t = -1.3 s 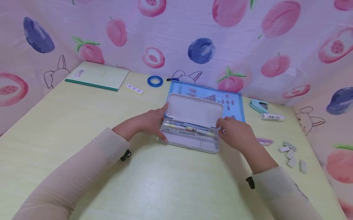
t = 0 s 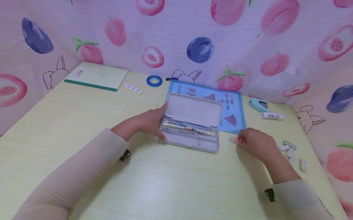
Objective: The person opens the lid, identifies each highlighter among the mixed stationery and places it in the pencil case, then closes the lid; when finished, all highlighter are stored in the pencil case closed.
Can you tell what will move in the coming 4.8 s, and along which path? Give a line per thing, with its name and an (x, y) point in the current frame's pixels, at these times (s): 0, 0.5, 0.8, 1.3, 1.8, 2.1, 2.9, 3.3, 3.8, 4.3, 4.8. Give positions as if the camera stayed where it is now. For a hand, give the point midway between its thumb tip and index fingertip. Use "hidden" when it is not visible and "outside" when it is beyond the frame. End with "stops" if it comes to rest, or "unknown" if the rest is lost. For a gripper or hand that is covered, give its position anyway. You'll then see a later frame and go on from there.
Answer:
coral-pink highlighter with pale barrel: (236, 141) (220, 137) (210, 134) (193, 130) (198, 131) (199, 131) (199, 131) (199, 131) (199, 131) (199, 131) hidden
pink highlighter with lilac barrel: (262, 139) (262, 139) (262, 139) (262, 139) (262, 139) (262, 139) (250, 139) (241, 137) (215, 125) (203, 127) (192, 131)
right hand: (233, 140) (216, 122) (206, 125) (194, 131) (201, 131) (225, 130) (243, 138) (231, 130) (214, 119) (200, 127) (193, 133)

